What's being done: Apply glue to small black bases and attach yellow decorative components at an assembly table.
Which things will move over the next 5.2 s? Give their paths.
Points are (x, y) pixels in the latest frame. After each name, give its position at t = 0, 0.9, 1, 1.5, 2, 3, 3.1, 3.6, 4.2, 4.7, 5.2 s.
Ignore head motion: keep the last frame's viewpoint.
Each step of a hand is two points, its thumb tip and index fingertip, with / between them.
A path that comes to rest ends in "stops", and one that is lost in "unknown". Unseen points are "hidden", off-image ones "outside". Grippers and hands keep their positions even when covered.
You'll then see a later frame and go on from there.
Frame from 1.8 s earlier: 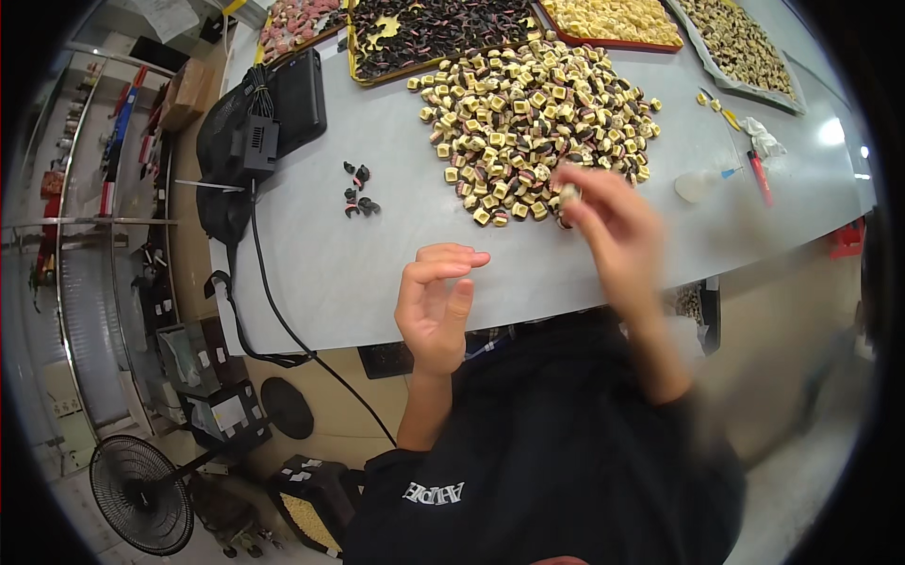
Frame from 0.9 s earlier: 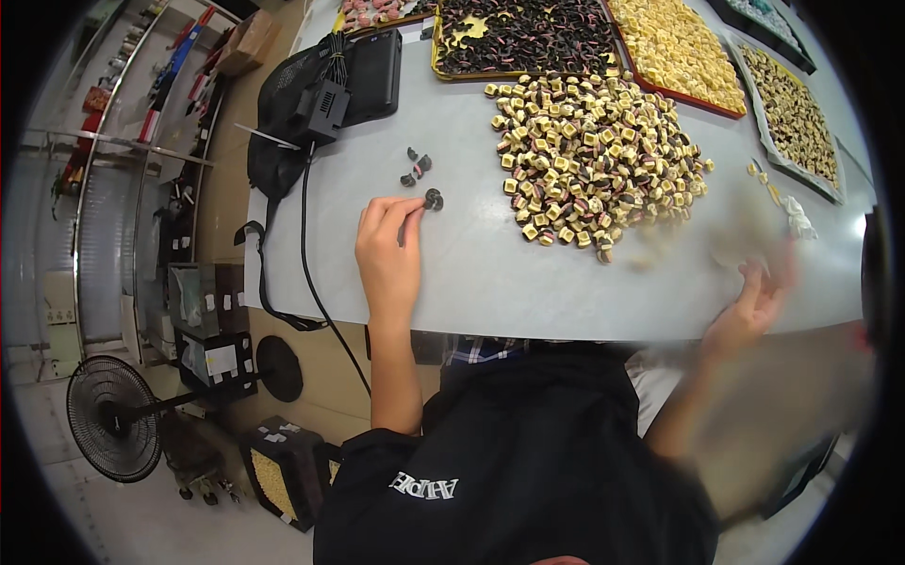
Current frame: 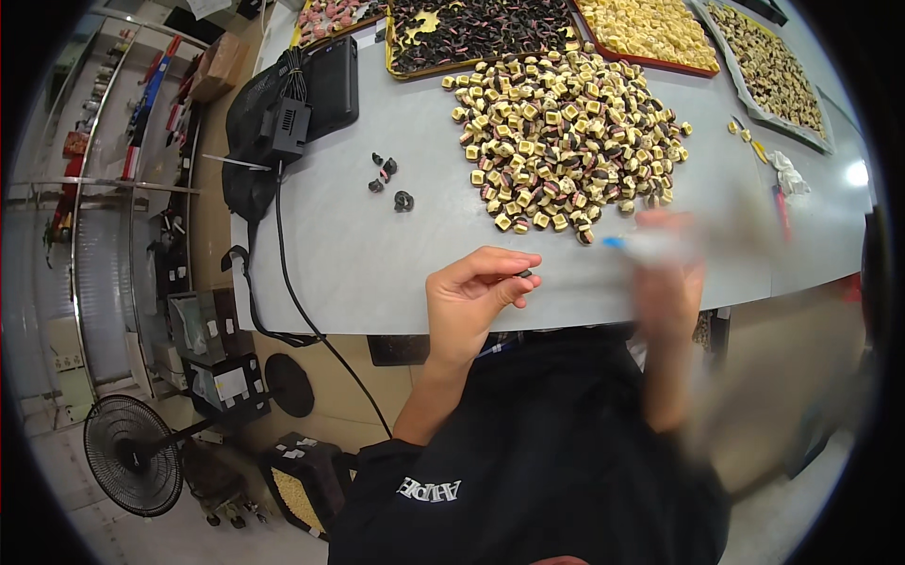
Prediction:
glue bottle with blue nozzle: (653, 249) (635, 247) (635, 247) (635, 250) (637, 248) (641, 243) (653, 241) (726, 206) stops
small curved black base: (525, 273) (544, 286) (546, 289) (549, 294) (548, 293) (548, 292) (548, 289) (532, 295) (531, 291) stops
small yellow decorative component: (745, 136) (745, 136) (745, 136) (745, 136) (745, 136) (745, 136) (745, 136) (745, 136) (745, 130) (788, 142) (636, 267)
left hand: (528, 280)/(524, 260) (543, 302)/(541, 270) (548, 304)/(531, 259) (551, 307)/(521, 254) (548, 305)/(519, 257) (550, 305)/(515, 250) (549, 303)/(511, 248) (534, 305)/(501, 251) unknown
right hand: (674, 252)/(659, 211) (662, 243)/(627, 225) (661, 241)/(627, 224) (661, 255)/(625, 241) unknown

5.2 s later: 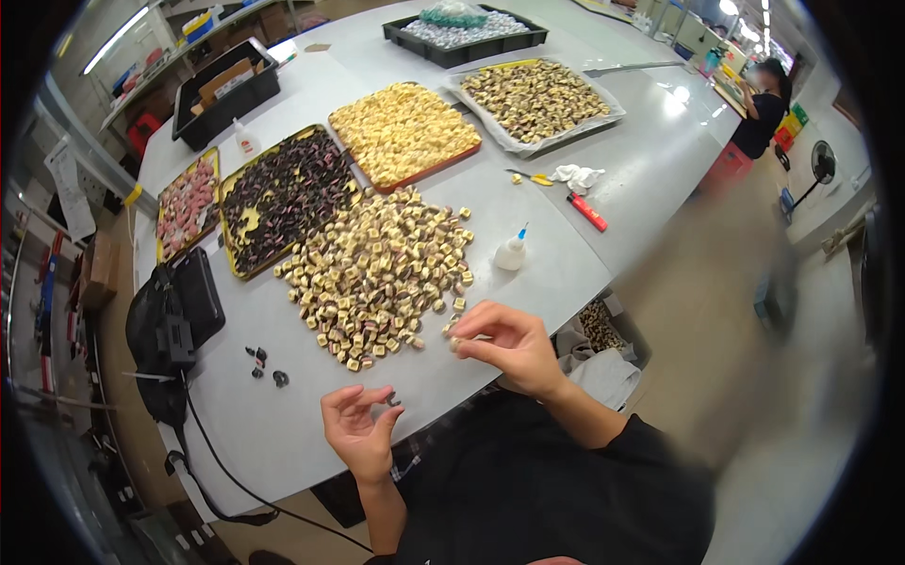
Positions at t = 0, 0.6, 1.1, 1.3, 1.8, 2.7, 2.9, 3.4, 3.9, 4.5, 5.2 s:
small curved black base: (393, 403) (405, 390) (394, 402) (396, 375) (411, 349) hidden hidden hidden hidden hidden hidden
small yellow decorative component: (455, 343) (414, 385) (405, 399) (406, 374) (419, 346) (395, 324) (395, 322) hidden hidden hidden hidden
left hand: (399, 406)/(356, 387) (410, 399)/(370, 382) (407, 406)/(375, 390) (401, 400)/(368, 389) (379, 405)/(365, 392) (383, 404)/(374, 393) unknown
right hand: (467, 341)/(465, 329) (421, 383)/(417, 368) (411, 404)/(396, 391) (411, 378)/(393, 371) (424, 348)/(407, 341) (403, 319)/(397, 316) (400, 312)/(396, 309) (417, 267)/(398, 238) (536, 263)/(552, 231) (516, 262)/(524, 239) (511, 266)/(520, 243)

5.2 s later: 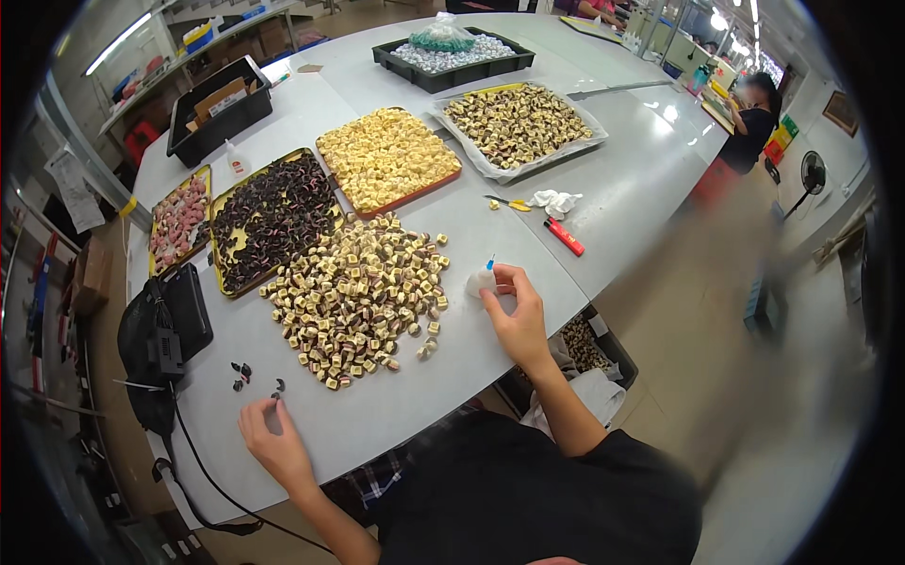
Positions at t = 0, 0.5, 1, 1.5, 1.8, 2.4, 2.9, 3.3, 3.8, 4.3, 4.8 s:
glue bottle with blue nozzle: (481, 282) (480, 283) (487, 281) (486, 285) (482, 295) (480, 291) (436, 345) (422, 353) (422, 357) stops
small curved black base: (274, 397) (275, 400) (275, 399) (267, 407) (276, 401) (318, 402) (353, 416) (346, 410) (371, 418) stops
left hand: (276, 408)/(271, 408) (274, 411)/(269, 410) (272, 409)/(268, 409) (264, 415)/(262, 411) (268, 411)/(270, 406) (326, 409)/(302, 387) (361, 415)/(358, 399) (350, 409)/(349, 390) (388, 429)/(367, 403) (396, 433)/(373, 406) (398, 432)/(374, 407)
right hand: (486, 292)/(494, 270) (486, 292)/(494, 271) (492, 289)/(498, 270) (493, 286)/(496, 271) (492, 288)/(490, 276) (493, 282)/(472, 277) (432, 352)/(421, 336) (416, 354)/(411, 336) (419, 341)/(408, 340) (419, 346)/(412, 344) (421, 352)/(414, 345)

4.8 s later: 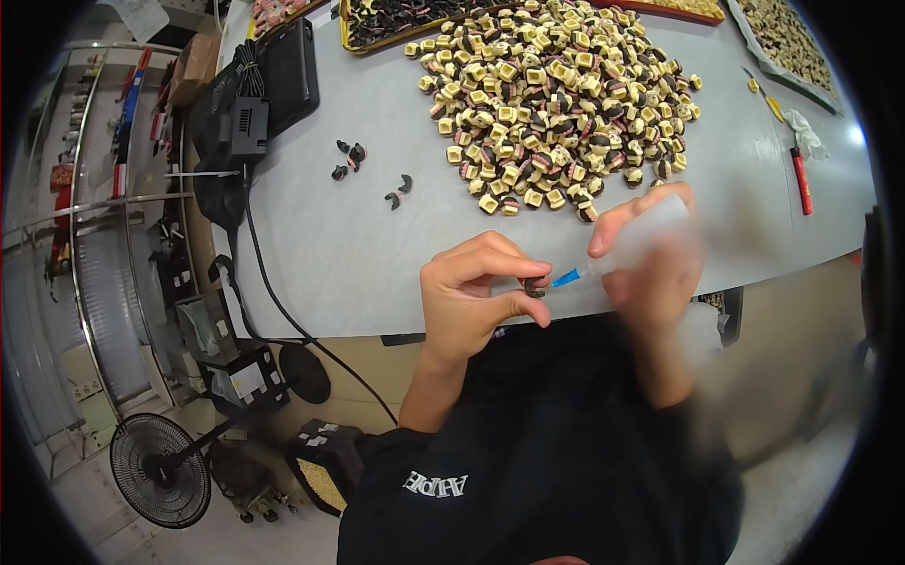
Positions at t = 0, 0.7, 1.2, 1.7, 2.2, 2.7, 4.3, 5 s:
glue bottle with blue nozzle: (641, 236) (647, 235) (654, 232) (746, 202) (732, 157) stops
small curved black base: (533, 287) (537, 287) (533, 284) (513, 277) (504, 270) (515, 263) (525, 280) (526, 286)
small yellow decorative component: (752, 85) (752, 85) (752, 85) (752, 85) (752, 85) (765, 92) (538, 279) (539, 285)
left hand: (553, 313)/(541, 268) (554, 310)/(546, 266) (558, 315)/(539, 265) (534, 298)/(520, 255) (519, 280)/(511, 246) (529, 281)/(518, 245) (543, 296)/(534, 265) (550, 303)/(542, 259)
right hand: (673, 240)/(641, 209) (678, 244)/(652, 207) (683, 238)/(656, 204) (734, 192)/(760, 181) (752, 133)/(766, 125) (764, 96)/(767, 93) (551, 288)/(552, 259) (553, 289)/(538, 259)

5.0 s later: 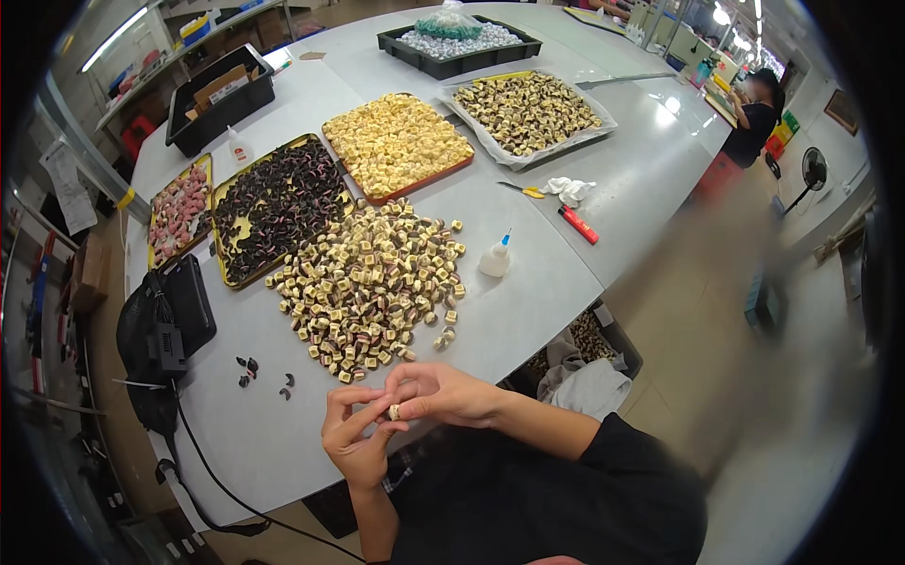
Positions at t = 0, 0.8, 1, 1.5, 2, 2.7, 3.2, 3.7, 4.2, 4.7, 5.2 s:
small curved black base: (386, 415) (404, 396) (398, 390) (402, 402) (391, 413) (385, 413) hidden hidden hidden hidden hidden
small yellow decorative component: (394, 411) (406, 391) (402, 388) (404, 400) (397, 411) (392, 408) (384, 416) hidden hidden hidden hidden
left hand: (411, 421)/(387, 394) (399, 409)/(376, 390) (402, 410)/(379, 391) (407, 404)/(397, 387) (397, 412)/(396, 397) (409, 407)/(396, 397) (411, 411)/(397, 397) (393, 394)/(386, 381) (398, 395)/(397, 386) (391, 391)/(390, 384) (399, 394)/(398, 385)
right hand: (402, 409)/(387, 396) (416, 394)/(398, 382) (412, 389)/(391, 374) (409, 399)/(401, 368) (401, 410)/(402, 384) (398, 407)/(390, 385) (396, 408)/(384, 382) (390, 308)/(380, 282) (434, 156)/(418, 116) (405, 161)/(398, 139) (399, 155)/(394, 138)

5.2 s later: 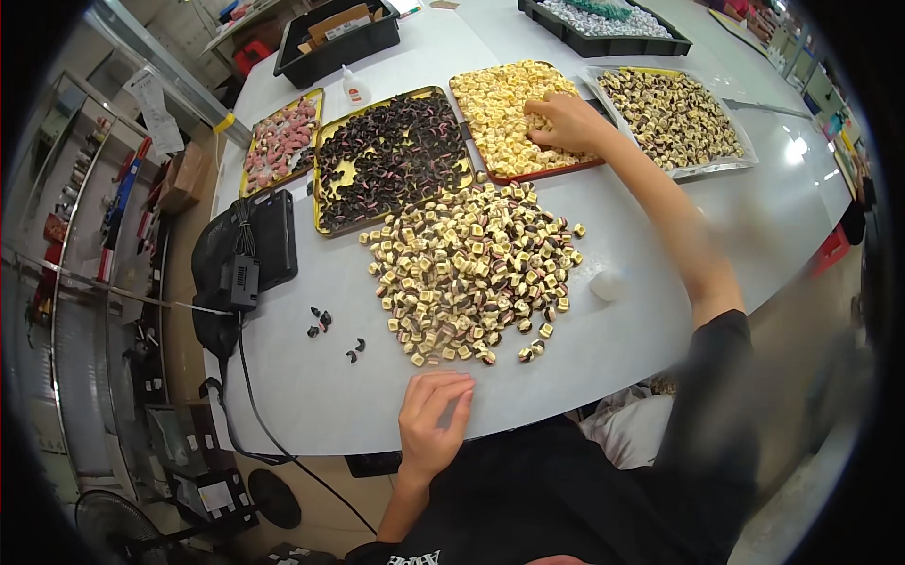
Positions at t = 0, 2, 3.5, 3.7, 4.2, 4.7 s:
glue bottle with blue nozzle: (608, 285) (608, 285) (608, 285) (608, 285) (608, 285) (603, 260)
handful of yellow components: (540, 124) (617, 219) (613, 223) (603, 221) (640, 230) (640, 230)
left hand: (467, 392)/(470, 384) (461, 393)/(464, 386) (468, 398)/(470, 392) (471, 396)/(473, 390) (461, 398)/(465, 393) (354, 373)/(344, 358)
right hand: (534, 132)/(531, 112) (628, 139)/(622, 131) (614, 246)/(610, 193) (598, 232)/(579, 197) (626, 235)/(612, 210) (593, 284)/(600, 235)

